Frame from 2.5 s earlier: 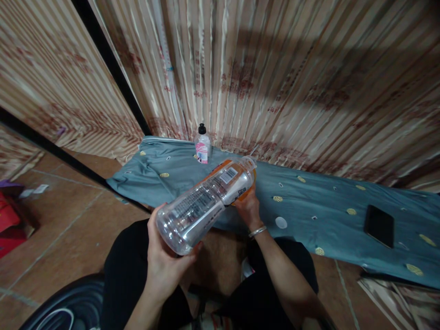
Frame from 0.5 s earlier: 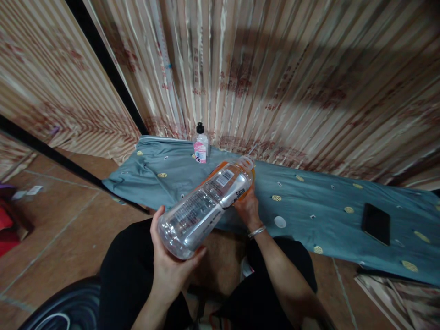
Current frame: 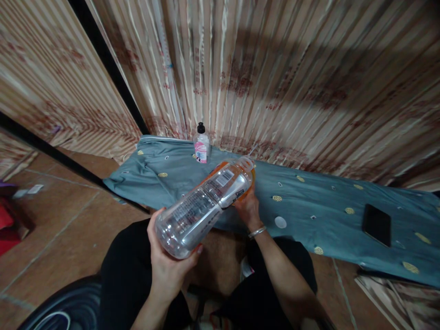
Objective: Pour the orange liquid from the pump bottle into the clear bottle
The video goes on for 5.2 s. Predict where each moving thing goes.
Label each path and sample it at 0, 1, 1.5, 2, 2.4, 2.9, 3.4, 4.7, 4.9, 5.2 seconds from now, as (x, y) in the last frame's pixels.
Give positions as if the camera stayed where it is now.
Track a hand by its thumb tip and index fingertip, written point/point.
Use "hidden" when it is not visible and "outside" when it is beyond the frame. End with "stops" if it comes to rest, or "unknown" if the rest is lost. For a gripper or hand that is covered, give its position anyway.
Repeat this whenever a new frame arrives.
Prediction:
left hand: (199, 243)/(162, 211) (200, 243)/(161, 211) (202, 240)/(160, 210) (202, 238)/(160, 206) (201, 237)/(159, 203) (200, 241)/(159, 203) stops

